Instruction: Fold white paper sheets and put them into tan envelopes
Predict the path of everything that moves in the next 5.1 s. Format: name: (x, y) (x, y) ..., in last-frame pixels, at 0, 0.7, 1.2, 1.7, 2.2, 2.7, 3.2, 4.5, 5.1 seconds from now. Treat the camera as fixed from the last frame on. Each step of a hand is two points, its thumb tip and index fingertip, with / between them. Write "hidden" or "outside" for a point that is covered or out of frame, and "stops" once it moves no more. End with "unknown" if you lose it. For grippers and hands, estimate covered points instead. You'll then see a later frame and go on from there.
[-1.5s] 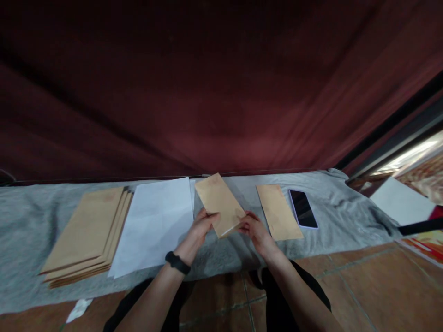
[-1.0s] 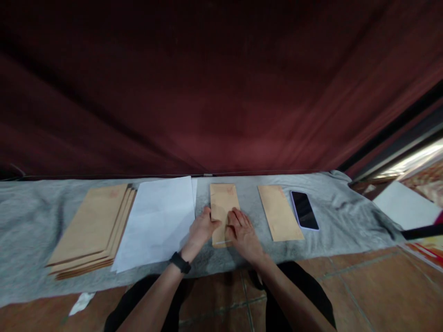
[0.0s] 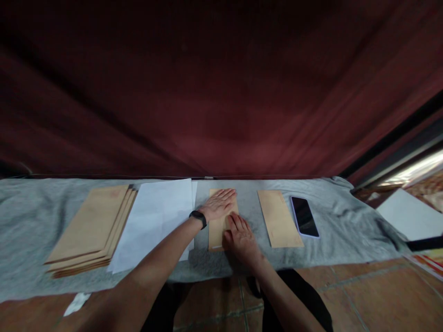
left hand: (232, 206)/(237, 196) (231, 238)/(237, 223) (224, 250)/(229, 235) (222, 250)/(229, 240) (218, 248)/(225, 239) (223, 252)/(227, 241) (220, 243)/(226, 237) (229, 267)/(233, 246) (223, 271)/(222, 245)
right hand: (228, 232)/(227, 217) (238, 238)/(228, 233) (238, 248)/(230, 235) (240, 245)/(230, 232) (239, 245)/(230, 232) (239, 247)/(230, 234) (237, 239)/(230, 231) (235, 262)/(234, 241) (233, 263)/(236, 240)

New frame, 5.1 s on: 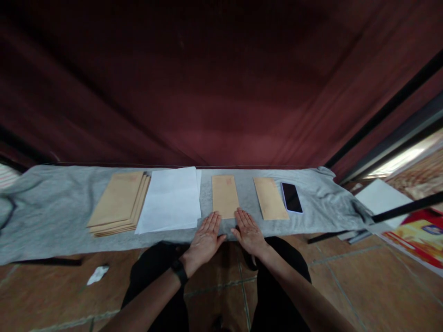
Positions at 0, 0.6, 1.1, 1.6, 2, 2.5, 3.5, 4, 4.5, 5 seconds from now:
tan envelope: (225, 196) (224, 195) (225, 196) (224, 195) (224, 196) (224, 196) (224, 196) (226, 194) (237, 190) (227, 197)
left hand: (224, 236)/(223, 217) (224, 236)/(223, 219) (225, 235)/(222, 219) (224, 235)/(223, 219) (222, 235)/(221, 220) (226, 235)/(223, 218) (217, 223)/(222, 215) (217, 215)/(211, 200) (229, 207)/(225, 202) (225, 213)/(217, 204)
right hand: (232, 230)/(234, 213) (225, 213)/(223, 202) (226, 185)/(230, 177) (228, 207)/(230, 195) (221, 225)/(219, 212) (216, 189)/(214, 183) (227, 228)/(223, 216) (224, 223)/(222, 215) (250, 206)/(248, 212) (235, 216)/(231, 220)

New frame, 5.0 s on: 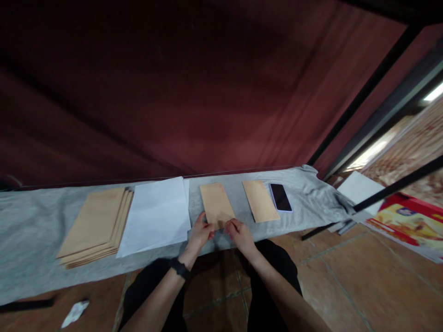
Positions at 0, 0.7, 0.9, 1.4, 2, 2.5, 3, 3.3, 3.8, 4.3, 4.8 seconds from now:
left hand: (216, 222)/(208, 213) (218, 200)/(220, 192) (222, 192)/(222, 184) (226, 207)/(228, 197) (223, 240)/(225, 222) (223, 244)/(225, 228) (224, 245)/(225, 230) (226, 242)/(227, 228) (218, 233)/(222, 226) (225, 239)/(228, 224) (225, 239)/(230, 225)
right hand: (226, 223)/(223, 228) (217, 239)/(219, 221) (217, 239)/(219, 221) (217, 239)/(219, 222) (225, 240)/(221, 224) (226, 245)/(226, 226) (229, 238)/(224, 226) (234, 229)/(228, 221) (236, 223)/(232, 219) (222, 210)/(218, 200) (219, 194)/(219, 185)

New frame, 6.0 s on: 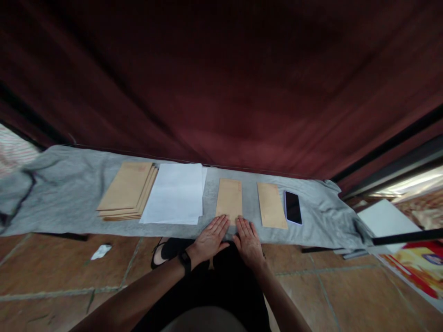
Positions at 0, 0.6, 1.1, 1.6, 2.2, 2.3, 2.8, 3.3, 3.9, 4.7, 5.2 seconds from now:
tan envelope: (229, 200) (230, 200) (230, 201) (230, 199) (229, 199) (229, 201) (229, 202) (230, 200) (235, 199) (263, 199) (274, 204)
left hand: (229, 244)/(231, 224) (238, 225)/(240, 214) (240, 196)/(242, 185) (237, 218)/(241, 208) (228, 238)/(234, 223) (226, 240)/(231, 224) (226, 243)/(230, 225) (223, 242)/(230, 225) (218, 237)/(223, 216) (259, 222)/(254, 224) (269, 223)/(267, 224)
right hand: (235, 237)/(236, 221) (236, 238)/(238, 222) (235, 236)/(238, 220) (236, 237)/(238, 221) (232, 238)/(234, 223) (235, 239)/(236, 224) (243, 224)/(241, 220) unknown

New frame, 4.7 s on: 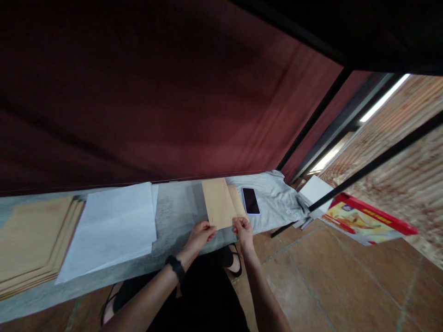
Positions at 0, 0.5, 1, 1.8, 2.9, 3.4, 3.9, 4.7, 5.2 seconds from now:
tan envelope: (219, 203) (232, 204) stops
white paper sheet: (113, 228) (113, 228) (113, 228) (113, 228) (109, 228) (108, 226) (179, 221) (184, 222) (183, 220)
left hand: (218, 227)/(215, 230) (230, 224)/(228, 226) (226, 226)/(225, 223) (212, 241)/(216, 237) (151, 246)/(148, 236) (141, 245)/(149, 237) (198, 251)/(205, 246) (178, 254)/(175, 241) (168, 259)/(183, 242)

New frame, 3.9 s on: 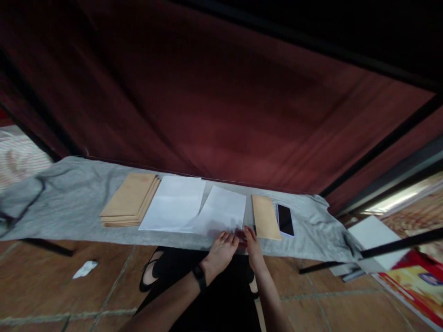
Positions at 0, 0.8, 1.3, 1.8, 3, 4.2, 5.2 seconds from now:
left hand: (232, 245)/(238, 244) (214, 241)/(214, 229) (206, 242)/(219, 232) (219, 234)/(222, 224) (224, 199)/(223, 190) (207, 225)/(208, 215) (203, 242)/(212, 232)

